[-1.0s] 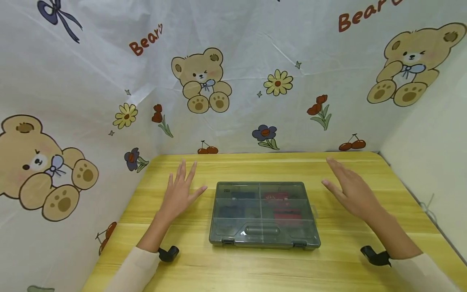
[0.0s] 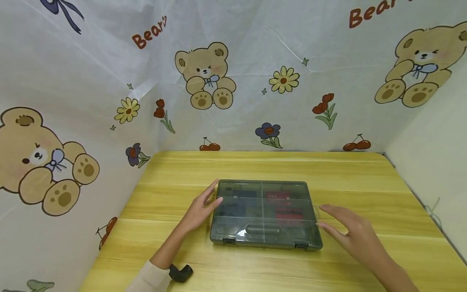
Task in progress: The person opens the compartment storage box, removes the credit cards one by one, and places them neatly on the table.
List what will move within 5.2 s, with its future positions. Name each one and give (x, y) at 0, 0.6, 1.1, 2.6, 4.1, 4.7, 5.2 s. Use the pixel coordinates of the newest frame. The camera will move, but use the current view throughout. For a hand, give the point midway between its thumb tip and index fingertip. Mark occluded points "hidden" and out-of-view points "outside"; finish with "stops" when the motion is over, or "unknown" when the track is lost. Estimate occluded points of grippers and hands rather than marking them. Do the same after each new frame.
right hand: (323, 218) (317, 240) (314, 251) (310, 257) (262, 252) (240, 247) (232, 244)

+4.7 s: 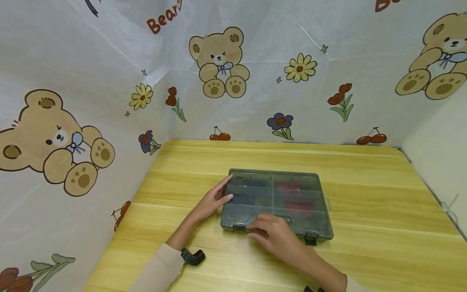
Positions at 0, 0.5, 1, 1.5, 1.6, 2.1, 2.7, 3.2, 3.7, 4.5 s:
right hand: (251, 235) (243, 232) (246, 234) (246, 233) (246, 234) (246, 239) (246, 240) (248, 240) (288, 218) (331, 210)

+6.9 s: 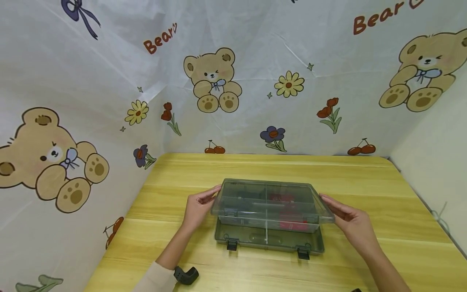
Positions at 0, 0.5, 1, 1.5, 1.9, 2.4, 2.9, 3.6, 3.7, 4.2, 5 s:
gray translucent compartment storage box: (269, 213) (269, 213) (269, 214) (268, 211) (268, 207) (269, 204) (269, 200) stops
left hand: (222, 194) (220, 188) (223, 182) (224, 177) (224, 172) (226, 171) (228, 173) (228, 170) (228, 171) (229, 172) (229, 175)
right hand: (329, 205) (329, 197) (327, 189) (326, 181) (323, 175) (319, 175) (316, 178) (314, 176) stops

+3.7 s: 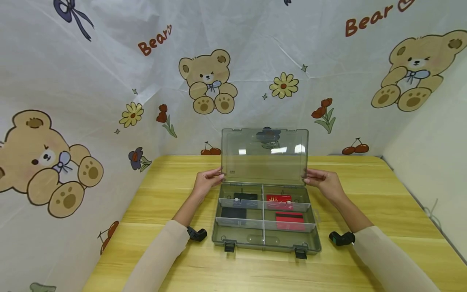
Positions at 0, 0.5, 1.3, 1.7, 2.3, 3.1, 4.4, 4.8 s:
left hand: (225, 172) (226, 173) (225, 176) (226, 177) (225, 179) (222, 184) (222, 196) (222, 196)

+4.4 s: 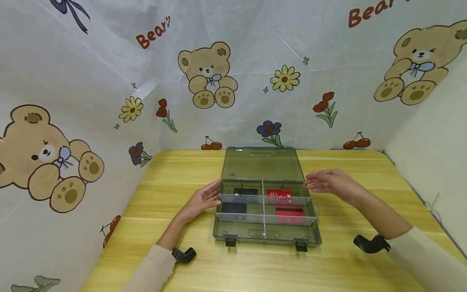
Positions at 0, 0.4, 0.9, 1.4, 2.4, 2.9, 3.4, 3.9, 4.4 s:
right hand: (314, 176) (306, 176) (299, 178) (298, 182) (295, 182) (294, 182) (291, 184) (291, 184) (287, 184)

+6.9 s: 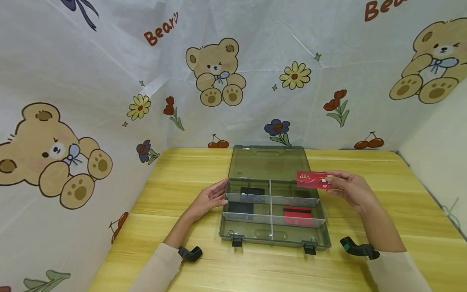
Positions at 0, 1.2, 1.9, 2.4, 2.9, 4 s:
red VIP card: (312, 180) (331, 171) (337, 170) (341, 171) (344, 174) (341, 186)
right hand: (330, 176) (350, 168) (357, 168) (361, 169) (364, 171) (356, 181)

